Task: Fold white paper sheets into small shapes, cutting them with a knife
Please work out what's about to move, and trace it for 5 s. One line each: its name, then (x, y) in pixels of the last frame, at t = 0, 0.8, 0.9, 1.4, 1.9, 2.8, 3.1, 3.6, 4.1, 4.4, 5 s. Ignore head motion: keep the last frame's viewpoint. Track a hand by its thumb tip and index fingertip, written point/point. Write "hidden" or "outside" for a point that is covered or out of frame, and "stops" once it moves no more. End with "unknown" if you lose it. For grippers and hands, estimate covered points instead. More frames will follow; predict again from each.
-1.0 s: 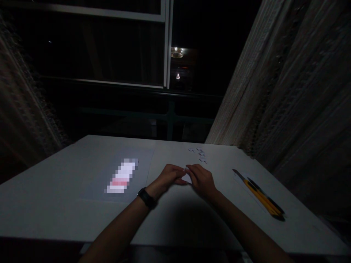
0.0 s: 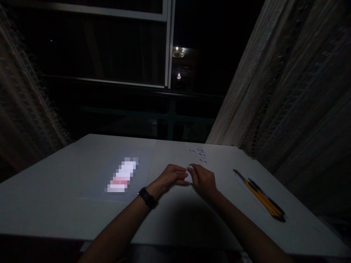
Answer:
folded white paper: (189, 176) (190, 178) (190, 179) (192, 182) (191, 184) (191, 186) (190, 176) (190, 178) (192, 183) (192, 186) (193, 186)
left hand: (190, 176)/(187, 177) (191, 175)/(188, 178) (192, 176)/(188, 180) (191, 178)/(188, 180) (192, 179)/(188, 182) (189, 180)/(184, 182) (187, 172)/(184, 177) (189, 176)/(182, 179) (192, 178)/(183, 182) stops
right hand: (191, 170)/(188, 167) (191, 171)/(188, 171) (190, 170)/(189, 172) (189, 170)/(189, 173) (187, 173)/(189, 175) (189, 178)/(194, 182) (190, 177)/(191, 173) (190, 180)/(191, 175) (188, 174)/(191, 177) (187, 176)/(189, 176) (189, 173)/(191, 177)

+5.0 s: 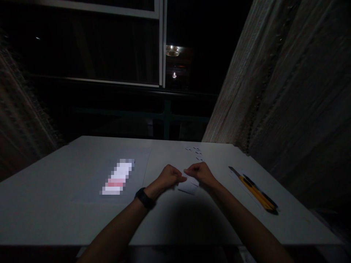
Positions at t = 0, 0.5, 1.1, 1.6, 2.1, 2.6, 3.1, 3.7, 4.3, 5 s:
folded white paper: (189, 185) (187, 182) (186, 183) (186, 183) (181, 179) (176, 169) (184, 169) (182, 165) (182, 169) (182, 173)
left hand: (188, 179)/(179, 182) (187, 177)/(177, 180) (187, 179)/(176, 181) (186, 168)/(181, 177) (181, 162)/(176, 172) (174, 156)/(171, 167) (181, 165)/(177, 171) (178, 163)/(177, 157) (180, 164)/(180, 161) (184, 167)/(182, 161)
right hand: (184, 172)/(187, 175) (186, 170)/(188, 174) (185, 172)/(190, 177) (185, 173)/(190, 177) (187, 170)/(190, 176) (194, 162)/(192, 164) (188, 168)/(187, 166) (189, 171)/(182, 166) (181, 174)/(186, 166) (176, 177)/(179, 178)

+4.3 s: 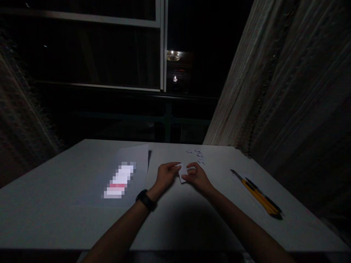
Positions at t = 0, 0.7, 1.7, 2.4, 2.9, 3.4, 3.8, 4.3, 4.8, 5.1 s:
folded white paper: (184, 172) (184, 176) (182, 179) (182, 180) (185, 179) (185, 175) (184, 172) (183, 171) (183, 170) (188, 177)
left hand: (181, 167)/(181, 164) (186, 170)/(184, 164) (184, 169)/(181, 169) (185, 169)/(182, 170) (185, 168)/(184, 168) (184, 168)/(182, 170) (183, 167)/(180, 171) (184, 170)/(179, 173) (183, 171)/(178, 172) (186, 178)/(185, 178)
right hand: (182, 177)/(188, 170) (178, 180)/(181, 181) (178, 180)/(178, 184) (178, 178)/(177, 185) (183, 173)/(181, 182) (179, 179)/(183, 184) (179, 180)/(182, 180) (179, 180)/(182, 180) (181, 177)/(181, 175) (183, 172)/(184, 170)

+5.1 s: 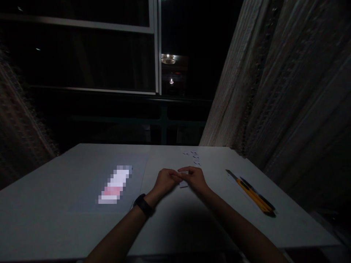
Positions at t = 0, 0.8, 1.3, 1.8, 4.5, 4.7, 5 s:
folded white paper: (184, 180) (184, 181) (183, 176) (182, 176) (181, 175) (182, 171) (186, 169)
left hand: (181, 180)/(181, 181) (187, 179)/(177, 189) (186, 174)/(184, 183) (183, 172)/(179, 184) unknown
right hand: (179, 174)/(180, 172) (183, 170)/(183, 172) (185, 167)/(186, 169) (181, 168)/(182, 171) (184, 169)/(185, 170) (187, 167)/(187, 168) (187, 169)/(187, 165)

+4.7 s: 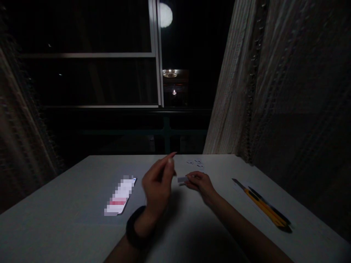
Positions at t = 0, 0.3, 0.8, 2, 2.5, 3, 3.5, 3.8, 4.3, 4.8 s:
folded white paper: (184, 180) (187, 178) (184, 181) (182, 183) (177, 181) (179, 184) (184, 189) (186, 189) (188, 190) (181, 190)
left hand: (175, 163)/(175, 157) (183, 177)/(185, 177) (179, 176)/(182, 182) (177, 174)/(179, 184) (171, 171)/(172, 180) (170, 169)/(172, 178) (179, 179)/(177, 183) (179, 181)/(178, 182) (181, 185)/(181, 182) (182, 179)/(177, 171)
right hand: (188, 176)/(189, 177) (188, 178)/(188, 174) (185, 185)/(186, 172) (186, 177)/(187, 175) (184, 179)/(185, 190) (181, 188)/(185, 177) (186, 185)/(185, 183) (187, 185)/(186, 180) (188, 184)/(186, 179) (183, 191)/(185, 196)

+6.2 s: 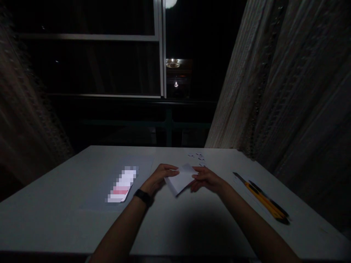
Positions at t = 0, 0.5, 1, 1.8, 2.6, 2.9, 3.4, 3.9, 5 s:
folded white paper: (180, 180) (181, 173) (187, 160) (178, 161) (191, 165) (194, 163) (187, 159) (188, 159) (185, 163)
left hand: (179, 173)/(180, 170) (173, 162)/(178, 164) (185, 168)/(182, 164) (178, 164)/(179, 170) (185, 171)/(186, 164) (185, 171)/(187, 164) (178, 166)/(180, 160) (178, 166)/(181, 161) (182, 167)/(181, 170)
right hand: (193, 178)/(186, 171) (195, 173)/(189, 167) (194, 169)/(193, 160) (182, 180)/(182, 164) (190, 168)/(189, 169) (191, 166)/(191, 166) (184, 161)/(185, 161) (185, 161)/(186, 161) (185, 162)/(192, 156)

